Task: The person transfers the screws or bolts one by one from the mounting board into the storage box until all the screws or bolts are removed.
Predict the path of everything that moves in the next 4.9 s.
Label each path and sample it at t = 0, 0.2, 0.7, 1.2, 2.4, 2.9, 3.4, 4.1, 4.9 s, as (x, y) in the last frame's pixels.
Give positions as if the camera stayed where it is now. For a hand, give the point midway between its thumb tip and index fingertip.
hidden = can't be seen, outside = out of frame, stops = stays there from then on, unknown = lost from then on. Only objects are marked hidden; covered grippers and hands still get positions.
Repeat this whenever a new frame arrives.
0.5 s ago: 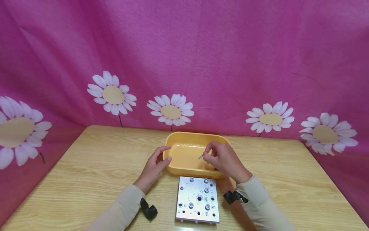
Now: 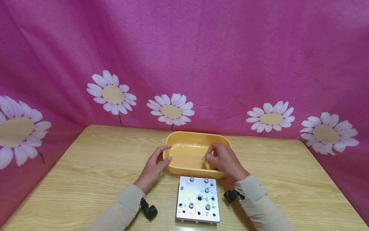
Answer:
right hand: (209, 153) (209, 154) (209, 156) (209, 156) (206, 154) (197, 166) (187, 182) (185, 186) (185, 185)

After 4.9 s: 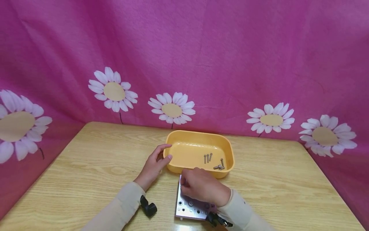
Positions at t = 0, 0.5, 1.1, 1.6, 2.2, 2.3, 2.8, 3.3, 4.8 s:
small silver screw: (182, 184) (182, 183) (182, 182) (182, 181) (184, 179) (185, 178) (192, 173) (201, 164) (204, 161)
right hand: (185, 183) (184, 182) (185, 181) (185, 179) (187, 177) (188, 176) (196, 170) (207, 158) (208, 156)

